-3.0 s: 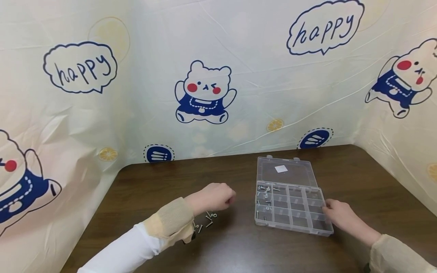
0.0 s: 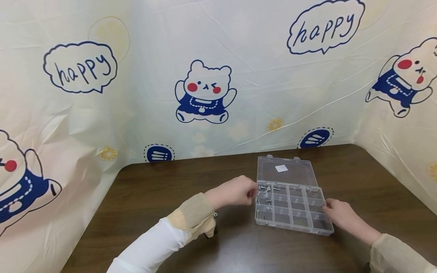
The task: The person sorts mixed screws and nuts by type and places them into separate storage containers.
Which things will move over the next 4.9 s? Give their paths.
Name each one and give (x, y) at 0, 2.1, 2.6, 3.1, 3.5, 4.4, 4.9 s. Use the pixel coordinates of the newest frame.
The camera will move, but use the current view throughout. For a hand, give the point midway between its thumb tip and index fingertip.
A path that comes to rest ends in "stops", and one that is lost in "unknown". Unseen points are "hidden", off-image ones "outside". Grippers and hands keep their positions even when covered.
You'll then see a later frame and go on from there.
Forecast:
small silver screw: (210, 224) (210, 224) (210, 224) (210, 224) (210, 224) (217, 220) (225, 213)
left hand: (244, 198) (259, 194) (238, 205) (219, 211) (208, 217) (203, 225) (211, 219)

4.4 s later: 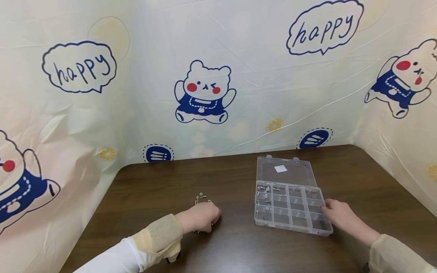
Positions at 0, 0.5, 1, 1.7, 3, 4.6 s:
small silver screw: (216, 221) (224, 214) (233, 204) (254, 190) (277, 178) hidden
left hand: (202, 225) (210, 220) (221, 209) (244, 192) (270, 179) (214, 209)

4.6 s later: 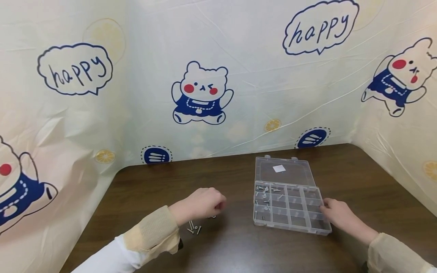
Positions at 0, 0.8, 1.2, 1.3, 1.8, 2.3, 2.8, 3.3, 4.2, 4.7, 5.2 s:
small silver screw: (199, 230) (199, 230) (199, 230) (199, 231) (204, 227) (214, 215) (230, 203) (245, 193) (277, 187) (282, 186) hidden
left hand: (213, 210) (192, 227) (190, 227) (190, 227) (193, 230) (203, 219) (220, 205) (235, 195) (267, 188) (275, 185) (271, 181)

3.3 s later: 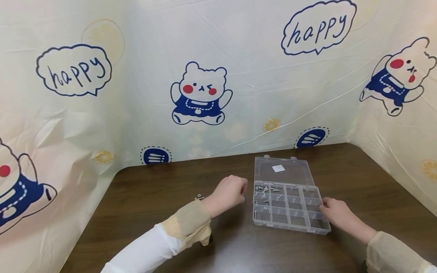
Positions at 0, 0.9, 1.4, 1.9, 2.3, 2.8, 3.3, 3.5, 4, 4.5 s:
small silver screw: (244, 193) (276, 186) (281, 186) hidden hidden hidden hidden hidden hidden hidden
left hand: (234, 195) (266, 188) (274, 185) (271, 180) (261, 181) (237, 183) (216, 187) (211, 189) (198, 195) (196, 198)

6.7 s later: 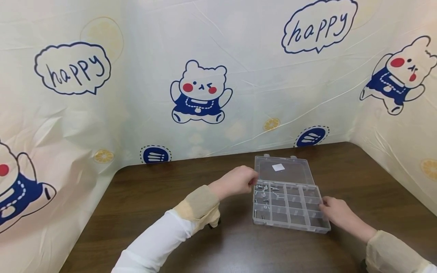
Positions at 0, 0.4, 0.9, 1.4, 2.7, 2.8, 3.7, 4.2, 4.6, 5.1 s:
small silver screw: (256, 183) (269, 186) (275, 185) hidden hidden hidden hidden hidden hidden hidden
left hand: (245, 186) (258, 188) (267, 185) (268, 181) (233, 199) (230, 200) (199, 221) (182, 234) stops

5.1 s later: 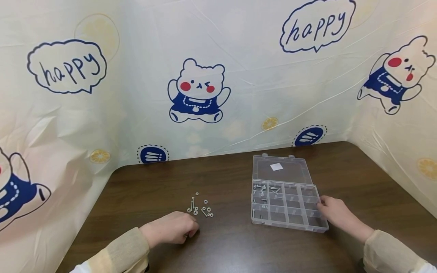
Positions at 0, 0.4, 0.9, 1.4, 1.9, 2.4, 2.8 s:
small silver screw: (187, 235) (189, 234) (204, 220) (224, 202) (246, 188) (260, 185) (269, 182)
left hand: (177, 236) (179, 235) (191, 221) (209, 206) (231, 193) (250, 189) (262, 183)

